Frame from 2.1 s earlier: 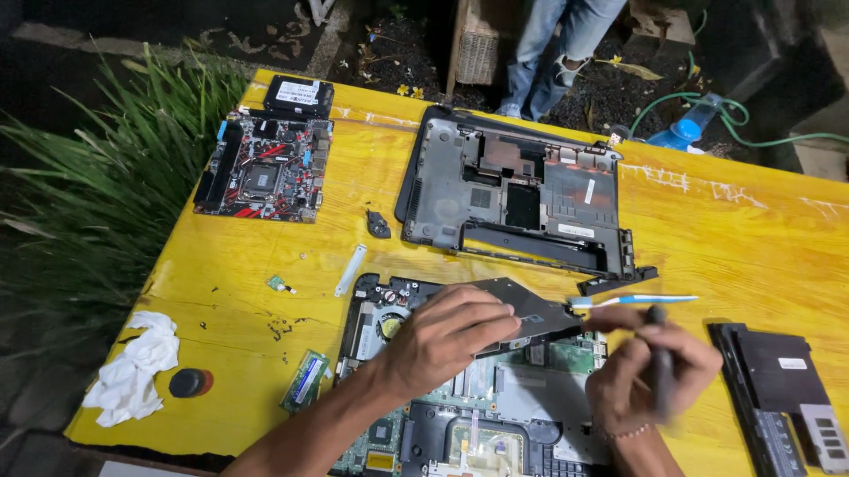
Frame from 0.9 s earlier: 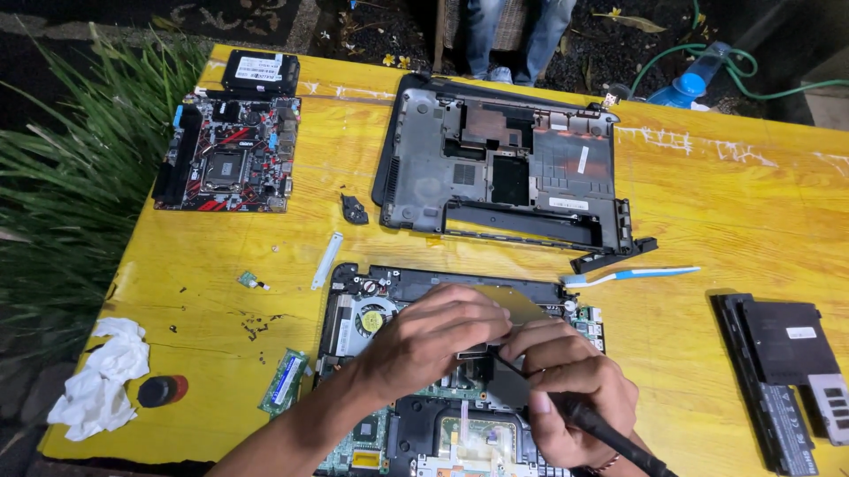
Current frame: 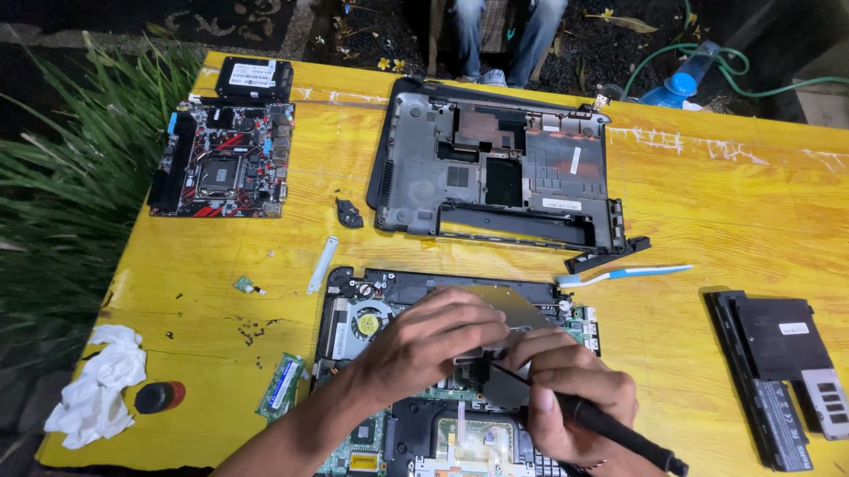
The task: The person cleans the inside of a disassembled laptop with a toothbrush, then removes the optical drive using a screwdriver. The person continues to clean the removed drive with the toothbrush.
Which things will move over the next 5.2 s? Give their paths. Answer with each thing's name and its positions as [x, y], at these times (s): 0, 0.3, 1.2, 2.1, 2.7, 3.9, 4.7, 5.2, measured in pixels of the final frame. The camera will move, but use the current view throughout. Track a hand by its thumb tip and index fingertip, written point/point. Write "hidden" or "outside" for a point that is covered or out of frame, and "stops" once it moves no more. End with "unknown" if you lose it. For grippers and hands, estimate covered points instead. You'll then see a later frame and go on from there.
slim metal optical drive: [509, 315] [508, 314] [511, 327] [509, 322] [508, 320] [501, 319] [495, 305] [498, 307]
black screwdriver: [594, 419] [573, 427] [550, 437] [573, 428] [574, 428] [490, 389] [575, 357] [558, 290]
left hand: [486, 339]/[504, 333] [480, 331]/[503, 329] [495, 350]/[510, 341] [487, 342]/[507, 334] [481, 332]/[505, 332] [439, 315]/[488, 307] [487, 323]/[479, 294] [487, 329]/[483, 305]
right hand: [534, 395]/[529, 388] [528, 403]/[524, 393] [516, 401]/[516, 412] [524, 391]/[528, 387] [528, 393]/[533, 394] [454, 380]/[461, 366] [554, 339]/[549, 324] [561, 328]/[543, 263]

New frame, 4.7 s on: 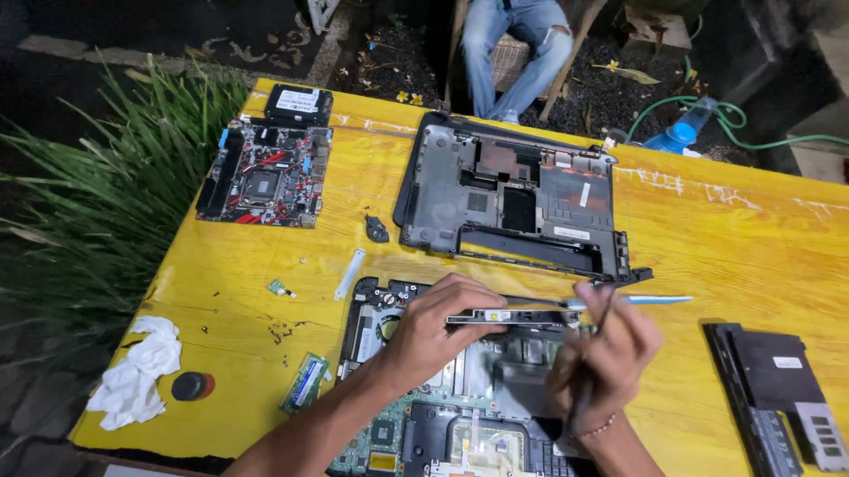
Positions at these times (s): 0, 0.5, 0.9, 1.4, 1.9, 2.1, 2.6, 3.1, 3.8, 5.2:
slim metal optical drive: [513, 317] [518, 317] [527, 314] [539, 296] [526, 291] stops
black screwdriver: [588, 364] [574, 302] [592, 314] [606, 320] [598, 320] stops
left hand: [504, 334]/[500, 305] [505, 339]/[506, 314] [515, 354]/[510, 294] [482, 322]/[496, 271] [469, 305]/[475, 261] [470, 305]/[475, 259] [472, 303]/[477, 252] [474, 300]/[476, 250] [478, 306]/[472, 246] [486, 318]/[472, 244]
right hand: [569, 347]/[564, 336] [578, 334]/[560, 280] [577, 314]/[577, 283] [592, 307]/[591, 284] [583, 320]/[584, 285] [579, 318]/[578, 284] [573, 315]/[576, 284] [587, 319]/[580, 279] [576, 316]/[579, 284] [581, 333]/[578, 287]

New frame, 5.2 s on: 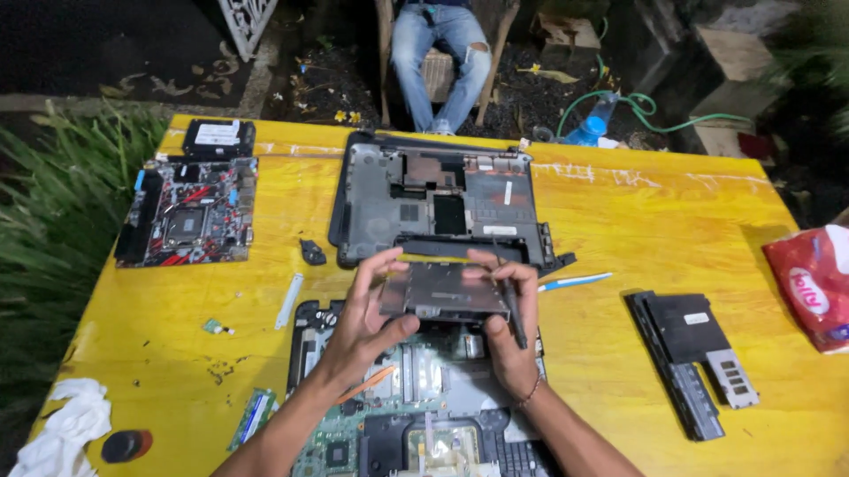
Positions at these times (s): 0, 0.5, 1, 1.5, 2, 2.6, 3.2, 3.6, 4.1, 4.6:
slim metal optical drive: [446, 290] [458, 286] [464, 285] [452, 304] [446, 306] [445, 308] [438, 305] [424, 301] [415, 276] [395, 270]
black screwdriver: [511, 302] [526, 297] [534, 305] [522, 314] [515, 314] [514, 317] [513, 323] [525, 318] [537, 317] [508, 362]
left hand: [412, 321]/[398, 254] [410, 337]/[422, 265] [448, 307]/[398, 248] [478, 318]/[393, 265] [490, 319]/[387, 262] [486, 328]/[378, 263] [464, 316]/[357, 261] [463, 308]/[346, 258] [438, 291]/[378, 211] [412, 287]/[364, 231]
right hand: [493, 321]/[494, 279] [516, 295]/[502, 272] [524, 293]/[506, 277] [503, 316]/[492, 287] [500, 319]/[486, 284] [498, 322]/[485, 287] [509, 330]/[475, 293] [505, 316]/[499, 286] [507, 298]/[495, 293] [473, 345]/[477, 336]

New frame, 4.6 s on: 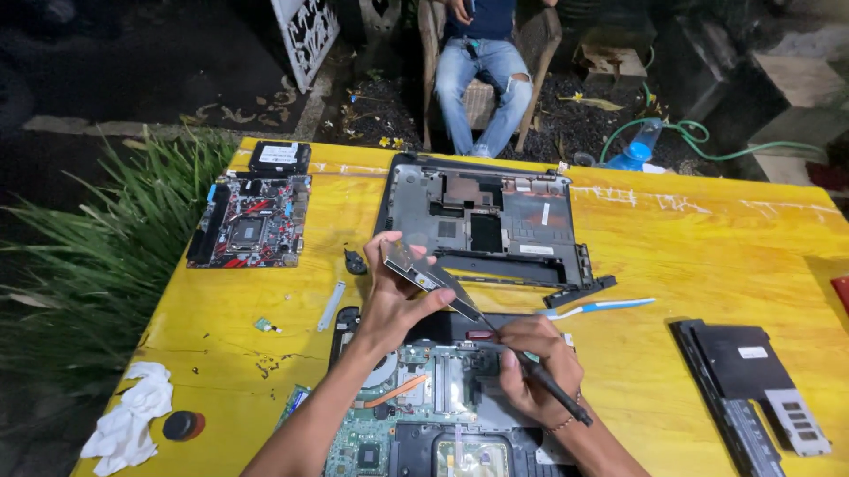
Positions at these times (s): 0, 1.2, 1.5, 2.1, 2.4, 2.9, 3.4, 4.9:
black screwdriver: [540, 374] [535, 375] [532, 377] [541, 377] [536, 375] [535, 371] [545, 370] [570, 280]
right hand: [505, 353]/[509, 346] [501, 351]/[498, 345] [498, 350]/[497, 345] [511, 354]/[507, 345] [504, 353]/[507, 347] [503, 348]/[504, 345] [515, 350]/[511, 347] [551, 293]/[551, 302]

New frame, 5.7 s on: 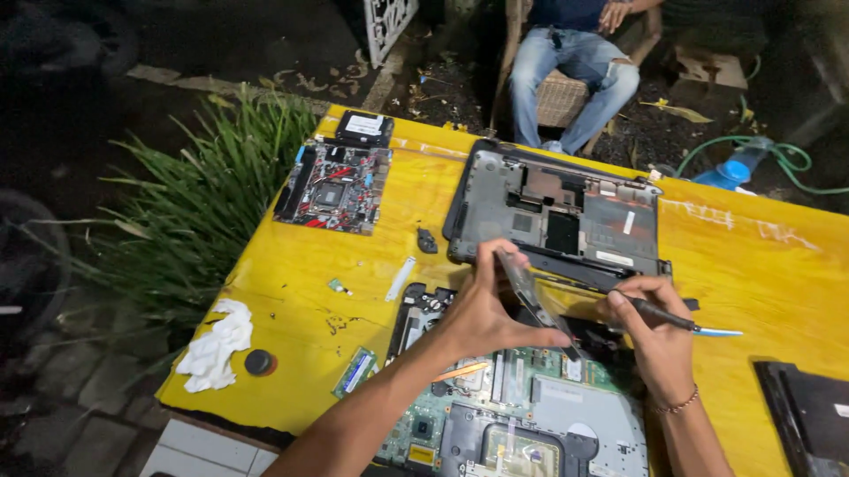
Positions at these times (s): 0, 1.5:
slim metal optical drive: [531, 297] [496, 253]
black screwdriver: [647, 307] [596, 374]
left hand: [557, 345]/[517, 258] [515, 275]/[468, 215]
right hand: [614, 297]/[622, 295] [577, 360]/[584, 348]

